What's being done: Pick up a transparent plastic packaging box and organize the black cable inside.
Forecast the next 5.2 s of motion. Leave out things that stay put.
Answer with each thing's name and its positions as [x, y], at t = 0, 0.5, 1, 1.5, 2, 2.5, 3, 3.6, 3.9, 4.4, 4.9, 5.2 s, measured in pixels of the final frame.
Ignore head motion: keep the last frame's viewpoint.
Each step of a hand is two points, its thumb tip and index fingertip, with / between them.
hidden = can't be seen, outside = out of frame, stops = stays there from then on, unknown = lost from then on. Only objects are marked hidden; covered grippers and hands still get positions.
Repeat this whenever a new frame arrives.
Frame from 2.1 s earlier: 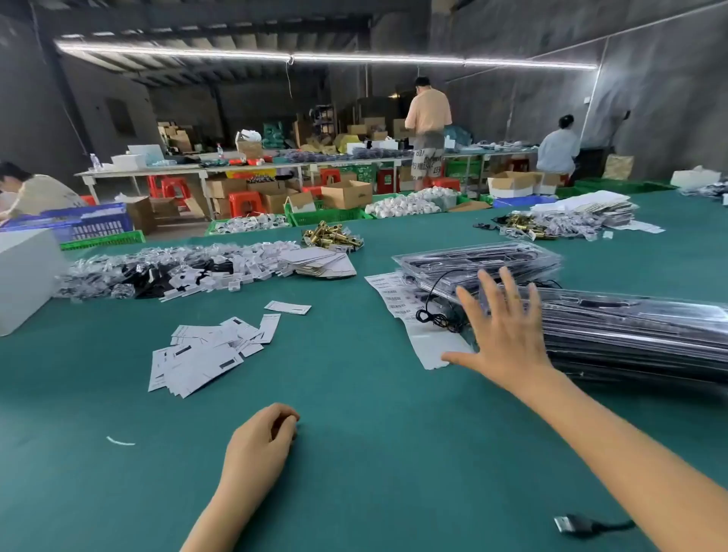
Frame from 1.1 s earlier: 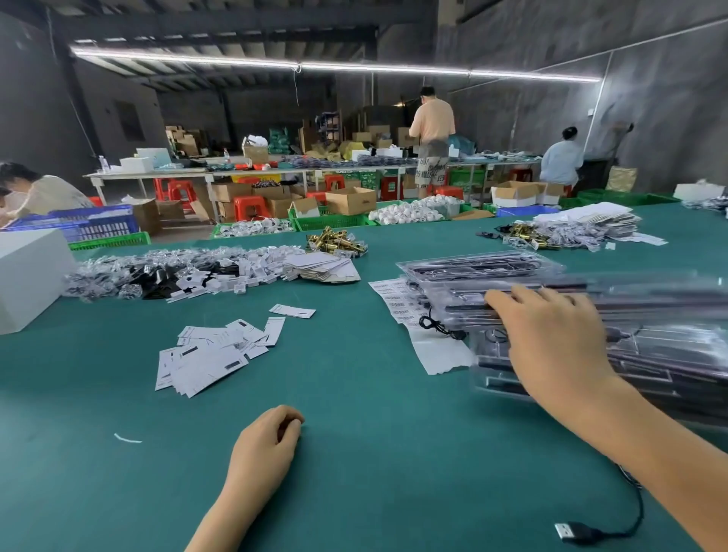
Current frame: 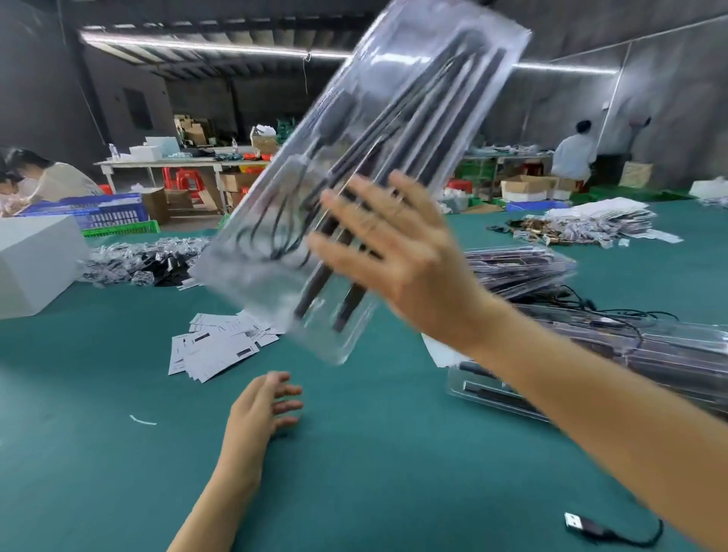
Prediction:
transparent plastic packaging box: [370, 171] [308, 363] [317, 342] [310, 328] [294, 344] [322, 364] [350, 347] [360, 339] [362, 341] [369, 362] stops
black USB cable: hidden [255, 333] [245, 333] [216, 339] [195, 417] [201, 424] [229, 400] [268, 385] [241, 412] [275, 409] [324, 406] [340, 396]
left hand: [272, 376]/[288, 382] [259, 398]/[281, 377] [302, 387]/[306, 362] [274, 376]/[269, 346] [263, 378]/[238, 360] [246, 386]/[252, 387] [285, 375]/[282, 360] [214, 388]/[292, 374] [224, 366]/[243, 356] [249, 367]/[260, 346] [303, 385]/[306, 385] [312, 393]/[307, 397]
right hand: [357, 227]/[324, 229] [335, 399]/[294, 396] [363, 358]/[339, 379] [398, 366]/[387, 322] [413, 342]/[406, 334] [414, 359]/[432, 344] [349, 379]/[348, 352] [369, 362]/[368, 341] [368, 366]/[366, 346] [365, 387]/[350, 364] [313, 415]/[313, 423] [331, 397]/[333, 392]

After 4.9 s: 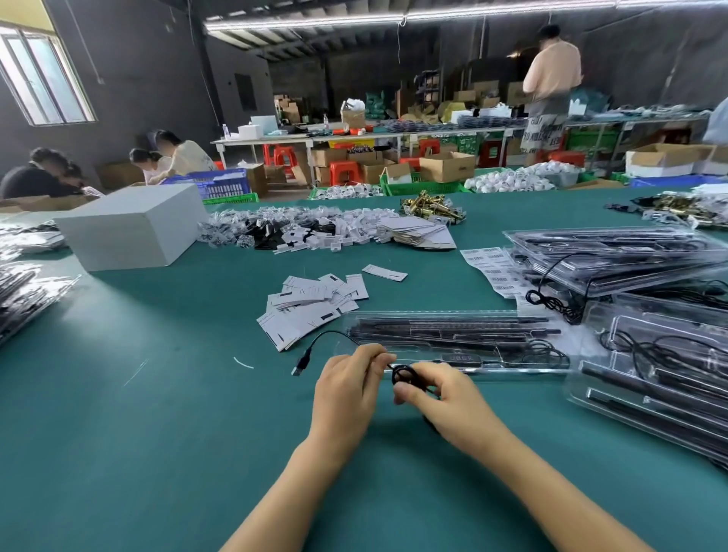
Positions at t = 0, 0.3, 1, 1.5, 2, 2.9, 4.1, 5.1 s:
black USB cable: [405, 378] [422, 371] [412, 379] [421, 367] [427, 359] [437, 367] [433, 353] [433, 372]
left hand: [386, 353]/[388, 354] [394, 363]/[388, 366] [391, 367]/[391, 378] [389, 362]/[393, 374] [400, 359]/[404, 365] [415, 357]/[427, 353] [426, 362]/[429, 349] [397, 368]/[397, 382]
right hand: [394, 384]/[393, 392] [412, 370]/[414, 365] [418, 380]/[424, 386] [424, 363]/[413, 359] [431, 358]/[430, 345] [432, 356]/[426, 353] [433, 356]/[414, 348] [443, 347]/[430, 342]

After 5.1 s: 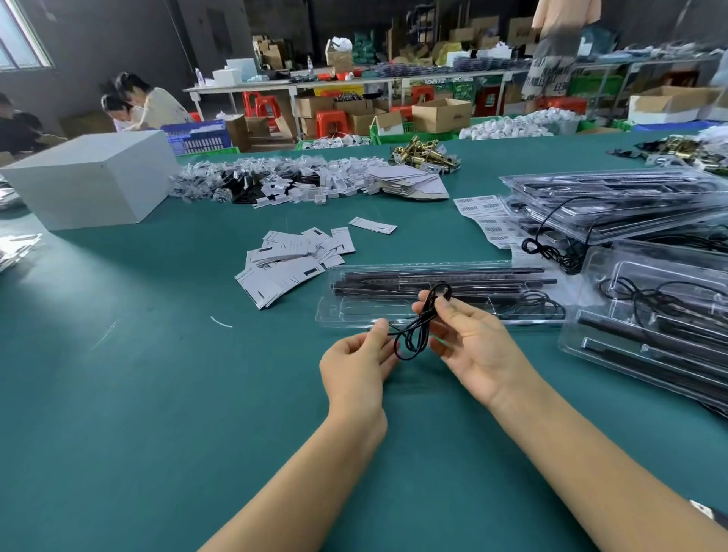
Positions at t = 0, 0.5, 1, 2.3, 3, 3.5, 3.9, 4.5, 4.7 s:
transparent plastic packaging box: [444, 295] [444, 295] [444, 295] [444, 295] [444, 295] [445, 294] [443, 298] [383, 304] [389, 300]
black USB cable: [421, 324] [426, 327] [427, 329] [429, 333] [443, 327] [436, 331] [445, 333] stops
left hand: [383, 322]/[384, 336] [399, 336]/[402, 326] [407, 335]/[411, 308] [408, 348]/[425, 321] [367, 320]/[382, 305] [361, 324]/[358, 307] [354, 324]/[346, 317] [373, 368]/[331, 375] [368, 366]/[347, 338]
right hand: [432, 299]/[418, 293] [435, 302]/[422, 300] [434, 305]/[420, 305] [433, 316]/[418, 320] [446, 299]/[439, 301] [433, 312]/[427, 315] [438, 317]/[431, 322] [430, 312]/[417, 316] [432, 313]/[421, 318]

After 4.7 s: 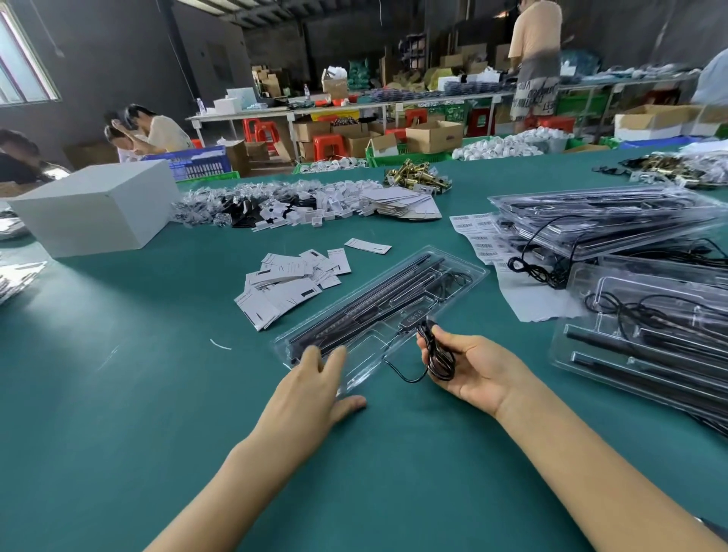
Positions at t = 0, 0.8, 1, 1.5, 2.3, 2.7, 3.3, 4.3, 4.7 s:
transparent plastic packaging box: [383, 319] [427, 318] [426, 319] [417, 321] [420, 322] [424, 321] stops
black USB cable: [437, 353] [431, 352] [421, 357] [388, 378] [421, 377] [420, 368] [391, 364] [374, 370] [372, 370]
left hand: [363, 385]/[343, 357] [334, 343]/[343, 337] [369, 351]/[368, 367] [376, 383]/[403, 367] [342, 364]/[346, 354] [345, 358]/[338, 367] [357, 324]/[351, 336] stops
right hand: [425, 330]/[414, 335] [424, 328]/[416, 333] [415, 332]/[406, 337] [385, 352]/[381, 360] [408, 357]/[407, 362] [411, 348]/[408, 356] [399, 353]/[400, 347] [400, 349]/[413, 361] [402, 352]/[410, 367]

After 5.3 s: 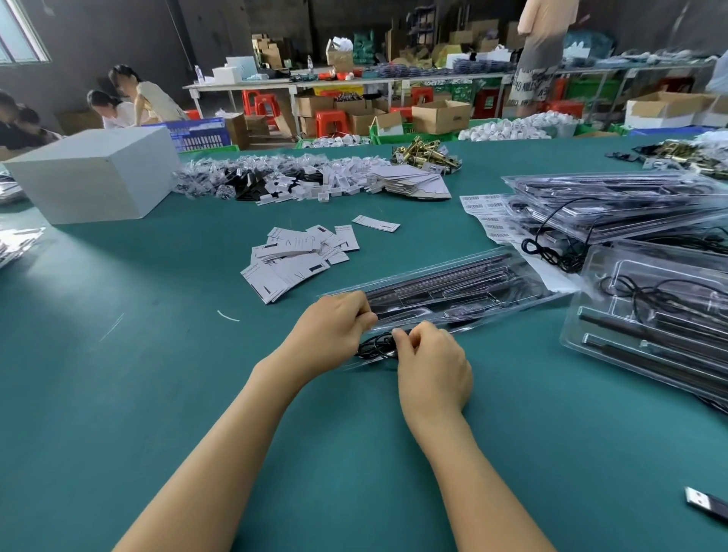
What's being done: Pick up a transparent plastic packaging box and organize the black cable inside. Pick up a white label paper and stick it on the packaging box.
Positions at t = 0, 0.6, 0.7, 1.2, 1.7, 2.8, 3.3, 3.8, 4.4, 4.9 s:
black USB cable: [379, 346] [379, 337] [377, 337] [390, 327] [377, 317] hidden [346, 321] [398, 323] [373, 331] hidden
white label paper: hidden hidden hidden hidden hidden [295, 267] [296, 230] [439, 289] [406, 327] [393, 337]
left hand: [370, 311]/[363, 321] [370, 316]/[363, 326] [370, 316]/[362, 327] [377, 336]/[373, 329] [375, 337]/[377, 330] [351, 349]/[345, 342] [372, 342]/[370, 342] [379, 337]/[374, 333] [367, 309]/[357, 322] [366, 307]/[354, 323]
right hand: [400, 324]/[411, 346] [392, 330]/[417, 340] [391, 326]/[421, 340] [398, 334]/[422, 342] [412, 267]/[423, 283] [298, 295]/[290, 290] [316, 236]/[305, 227] [457, 288]/[457, 275] [421, 322]/[432, 322] [405, 337]/[412, 331]

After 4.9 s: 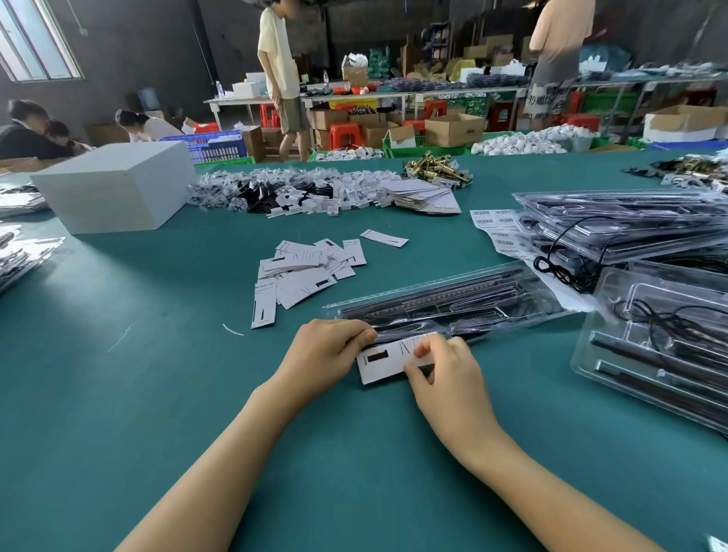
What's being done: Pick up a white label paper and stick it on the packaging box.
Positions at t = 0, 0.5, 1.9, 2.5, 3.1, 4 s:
white label paper: [396, 357] [386, 356] [398, 343] [406, 326] [415, 329] [415, 331]
left hand: [369, 326]/[357, 341] [368, 328]/[352, 345] [373, 343]/[370, 339] [348, 338]/[357, 341] [359, 341]/[377, 328] [342, 328]/[341, 332]
right hand: [408, 358]/[415, 352] [423, 387]/[411, 367] [399, 401]/[399, 364] [392, 365]/[405, 317] [417, 368]/[423, 347] [433, 363]/[425, 355]

